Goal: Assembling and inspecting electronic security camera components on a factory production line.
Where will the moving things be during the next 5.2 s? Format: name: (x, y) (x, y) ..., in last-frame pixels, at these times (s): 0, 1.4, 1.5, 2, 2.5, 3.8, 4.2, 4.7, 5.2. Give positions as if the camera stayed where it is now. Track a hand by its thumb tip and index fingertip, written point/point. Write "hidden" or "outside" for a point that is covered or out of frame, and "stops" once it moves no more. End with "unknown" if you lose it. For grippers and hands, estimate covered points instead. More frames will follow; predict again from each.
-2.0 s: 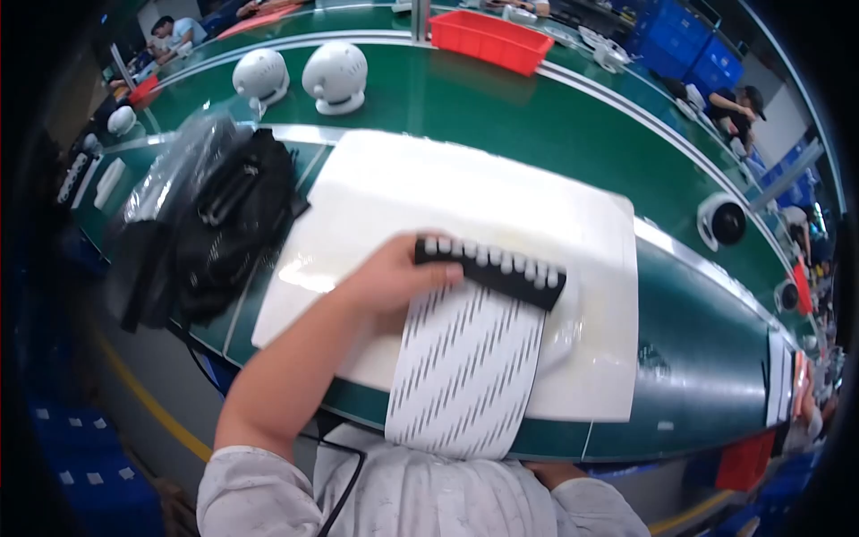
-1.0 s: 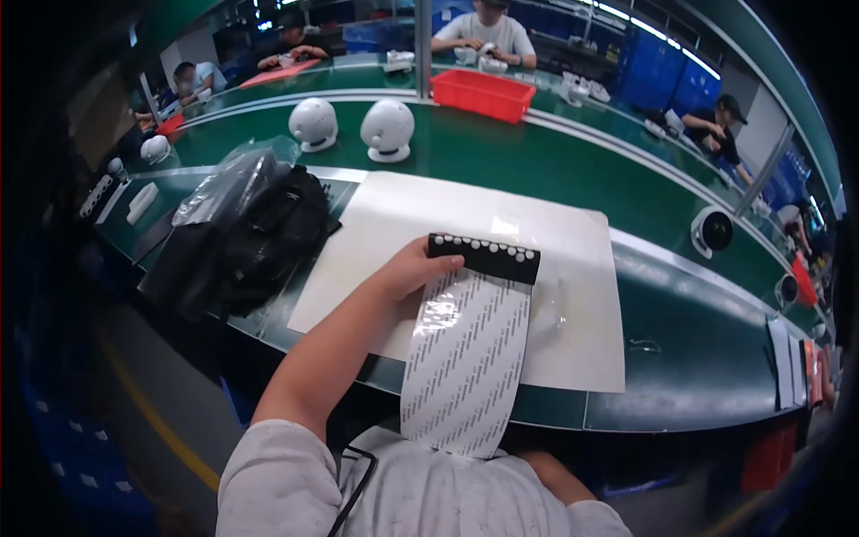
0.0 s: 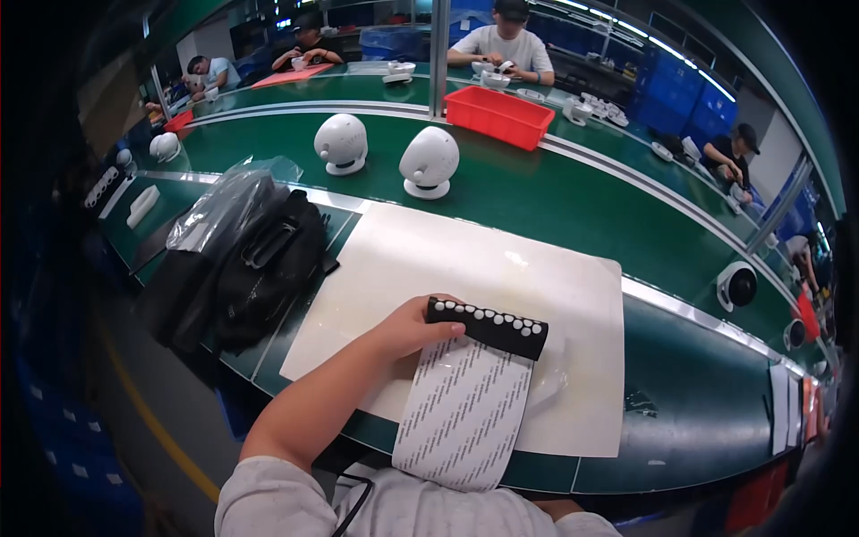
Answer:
sheet of black adhesive pads with printed backing: hidden (471, 384) (474, 384) (472, 391) (473, 384) (484, 403) (479, 400) (476, 394) (468, 405)
white round security camera: (429, 161) (429, 161) (429, 161) (429, 161) (513, 178) (510, 333) stops
right hand: (504, 447)/(489, 433) (509, 520)/(488, 510) (525, 518)/(505, 504) (546, 271)/(542, 260) (490, 221)/(504, 202) (532, 400)/(545, 365) (535, 406)/(547, 376) (546, 390)/(562, 377) (540, 401)/(547, 399)

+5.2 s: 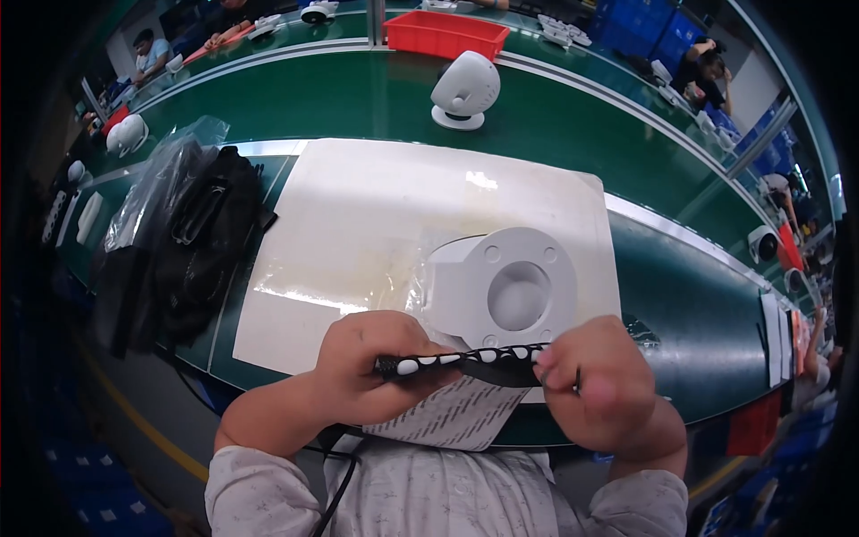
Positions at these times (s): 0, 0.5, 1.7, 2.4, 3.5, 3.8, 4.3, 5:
sheet of black adhesive pads with printed backing: (456, 389) (464, 396) (454, 396) (441, 389) (435, 377) (426, 367) (442, 377) (420, 360)
white round security camera: (502, 286) (502, 286) (487, 281) (486, 272) (492, 272) (486, 275) (499, 279) (540, 119)
white round security camera: (464, 90) (464, 90) (464, 90) (464, 90) (464, 90) (464, 90) (464, 90) (613, 142)
small black rubber foot pad: hidden (618, 182) (514, 181) hidden (514, 231) (514, 231) (516, 221) hidden
small black rubber foot pad: hidden (579, 232) hidden hidden (465, 315) (465, 315) (471, 317) hidden
small black rubber foot pad: hidden (551, 257) (495, 255) hidden (523, 311) (510, 313) hidden hidden
left hand: (447, 375)/(446, 358) (460, 392)/(468, 369) (462, 382)/(469, 358) (450, 370)/(446, 354) (436, 360)/(421, 347) (426, 354)/(409, 346) (431, 370)/(421, 356) (407, 351)/(399, 331)
right hand: (550, 371)/(565, 377) (567, 260)/(614, 177) (515, 255)/(513, 183) (496, 329)/(499, 321) (521, 323)/(527, 321) (515, 335)/(524, 310) (524, 290)/(522, 256) (569, 165)/(576, 157)

